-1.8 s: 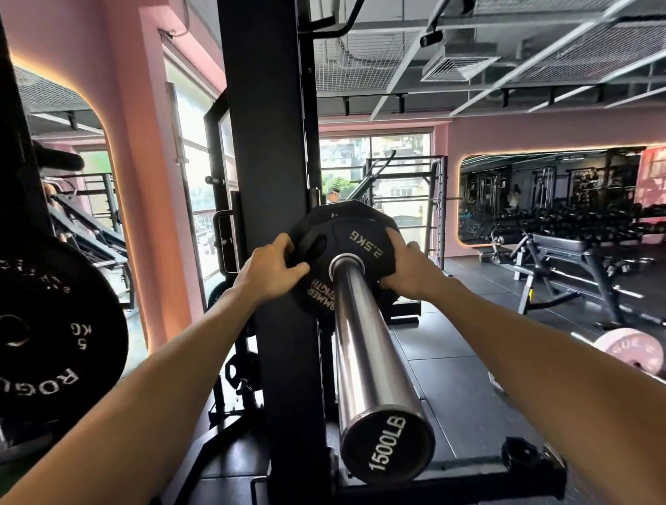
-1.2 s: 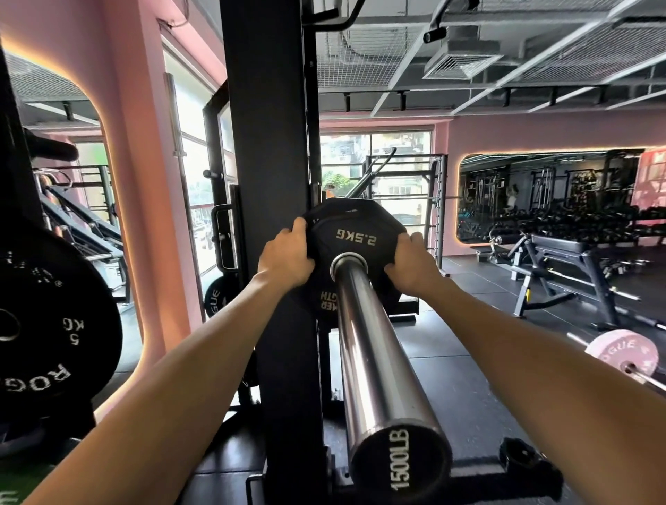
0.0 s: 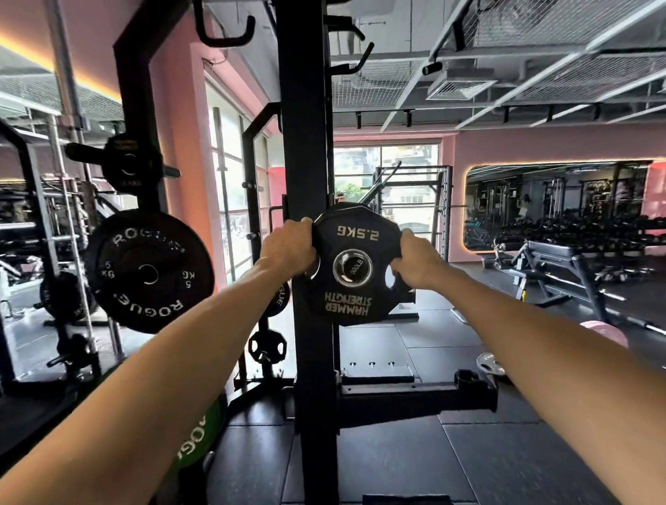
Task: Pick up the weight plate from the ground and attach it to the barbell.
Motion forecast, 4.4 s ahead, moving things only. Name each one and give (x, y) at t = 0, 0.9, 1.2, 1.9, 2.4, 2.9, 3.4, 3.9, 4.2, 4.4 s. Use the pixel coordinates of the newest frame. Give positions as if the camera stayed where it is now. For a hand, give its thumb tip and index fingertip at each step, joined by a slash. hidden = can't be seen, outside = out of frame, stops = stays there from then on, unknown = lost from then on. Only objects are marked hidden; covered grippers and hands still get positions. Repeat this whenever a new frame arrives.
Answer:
black 2.5 kg Hammer Strength plate: (353, 268) (59, 249) (2, 246) (4, 206) (33, 160) (71, 152) (98, 156) (121, 161) (129, 163) (129, 164)
left hand: (304, 245)/(304, 234) (3, 227)/(11, 211) outside outside (7, 145)/(8, 132) (46, 139)/(46, 128) (75, 143)/(71, 127) (97, 144)/(94, 140) (106, 146)/(103, 141) (106, 151)/(104, 140)
right hand: (394, 260)/(399, 245) (109, 239)/(115, 223) (50, 234)/(55, 221) (39, 196)/(42, 186) (62, 158)/(64, 149) (95, 151)/(102, 143) (124, 151)/(126, 140) (144, 155)/(153, 144) (149, 157)/(160, 147) (148, 161)/(160, 150)

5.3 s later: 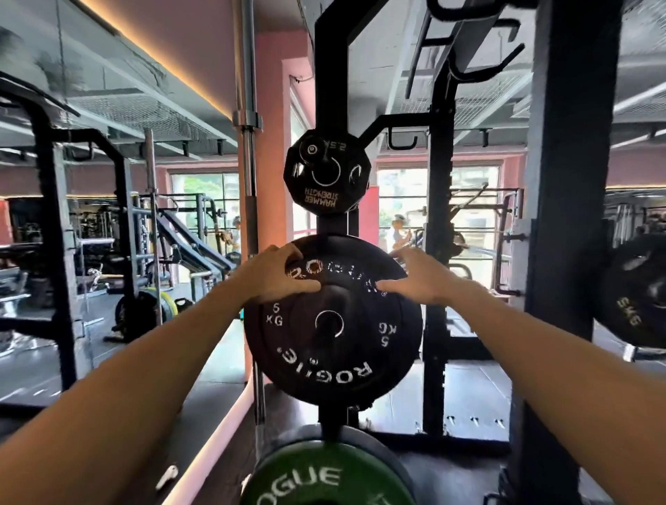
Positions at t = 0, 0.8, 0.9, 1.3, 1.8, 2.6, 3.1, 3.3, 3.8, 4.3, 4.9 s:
black 5 kg Hammer Strength plate: (647, 293) (647, 293) (647, 293) (647, 293) (647, 293) (647, 293) (656, 291) (653, 290) (643, 291) outside outside
left hand: (323, 285)/(301, 261) (457, 377)/(387, 301) (540, 397)/(437, 305) outside outside outside/(653, 254) (641, 264)/(618, 245) (632, 274)/(605, 267) (610, 279)/(591, 268) (653, 286)/(631, 279) outside
right hand: (373, 287)/(389, 259) (577, 378)/(553, 292) outside/(628, 300) outside outside outside outside outside outside outside outside

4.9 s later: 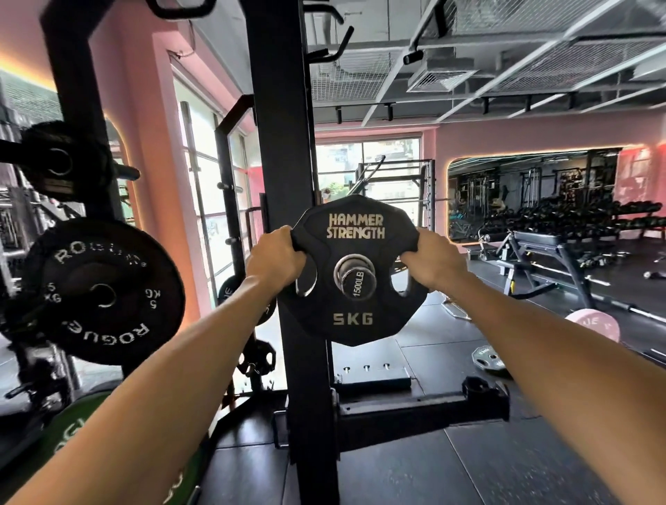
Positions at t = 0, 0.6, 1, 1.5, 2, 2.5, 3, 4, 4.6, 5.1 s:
black 5 kg Hammer Strength plate: (354, 273) (278, 301) (35, 319) outside outside outside (36, 322) (86, 304) (97, 299) (93, 298)
left hand: (295, 253)/(296, 245) (183, 262)/(190, 249) outside outside outside outside outside/(2, 297) (52, 290)/(44, 280) (63, 287)/(60, 270) (4, 304)/(12, 289)
right hand: (406, 254)/(410, 247) (355, 270)/(374, 261) (117, 283)/(134, 280) outside outside (22, 302)/(27, 300) (72, 307)/(78, 305) (112, 288)/(135, 273) (123, 286)/(140, 276) (69, 294)/(93, 275)

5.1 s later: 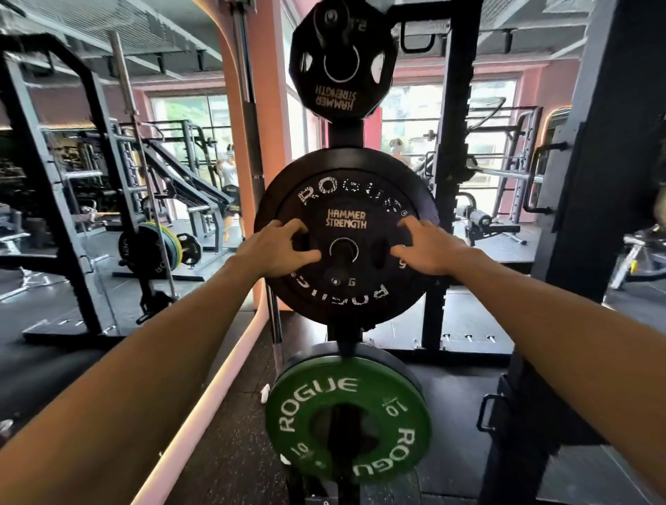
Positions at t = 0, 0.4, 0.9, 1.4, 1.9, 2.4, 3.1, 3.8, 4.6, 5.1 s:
left hand: (323, 255)/(307, 234) (362, 275)/(325, 238) outside/(571, 327) unknown
right hand: (392, 249)/(399, 224) (441, 262)/(444, 219) outside unknown

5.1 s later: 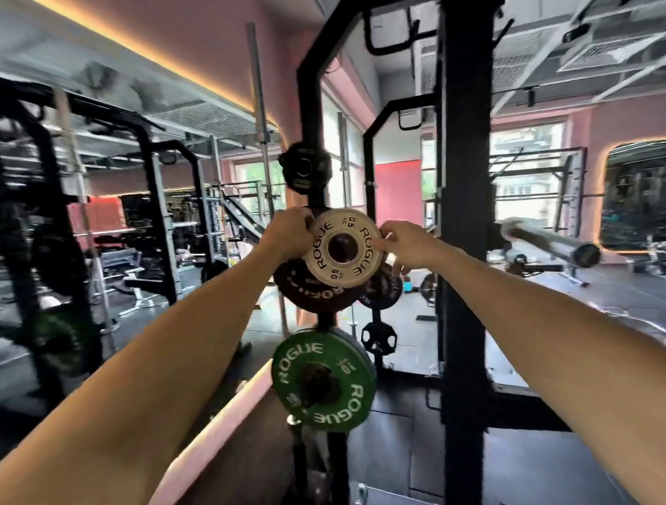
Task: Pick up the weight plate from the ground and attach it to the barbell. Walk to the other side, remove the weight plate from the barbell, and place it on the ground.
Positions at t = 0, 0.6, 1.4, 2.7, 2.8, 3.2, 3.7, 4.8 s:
small white 0.5 kg Rogue plate: (342, 248) (216, 250) (277, 221) (296, 167) (300, 168) (301, 168) (300, 169) hidden
left hand: (307, 233)/(309, 228) (183, 241)/(189, 236) (257, 213)/(262, 208) (289, 159)/(281, 161) (293, 161)/(285, 163) (293, 163)/(290, 166) (343, 224)/(342, 220) (370, 504)/(383, 502)
right hand: (372, 241)/(377, 244) (240, 243)/(243, 246) (293, 217)/(298, 219) (310, 161)/(316, 168) (313, 163)/(320, 171) (314, 167)/(322, 169) (354, 221)/(364, 221) outside

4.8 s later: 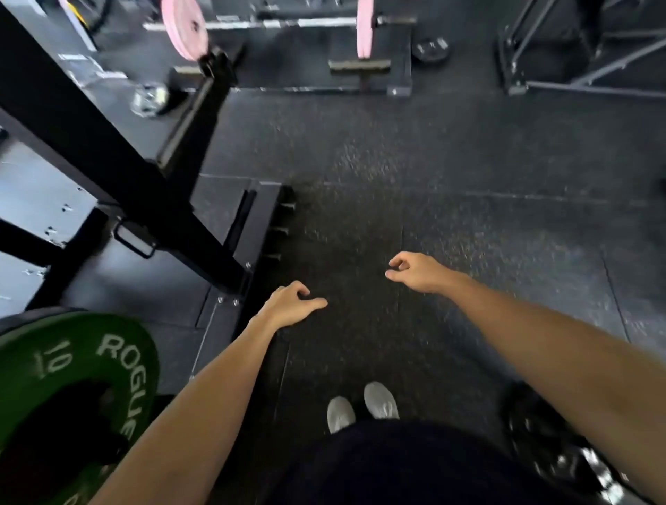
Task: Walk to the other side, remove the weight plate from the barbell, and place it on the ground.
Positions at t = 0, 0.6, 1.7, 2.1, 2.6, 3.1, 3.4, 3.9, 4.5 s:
left hand: (329, 299)/(309, 295) (353, 409)/(339, 403) (445, 218)/(433, 225) (431, 141)/(419, 152) (405, 83)/(394, 95) (363, 51)/(358, 62) (321, 31)/(318, 43) (262, 13)/(263, 19) (197, 14)/(198, 27)
right hand: (385, 274)/(390, 267) (404, 407)/(412, 397) (497, 234)/(501, 241) (482, 140)/(484, 147) (448, 79)/(451, 86) (390, 37)/(391, 43) (347, 16)/(348, 20) (284, 2)/(285, 7) (211, 3)/(214, 8)

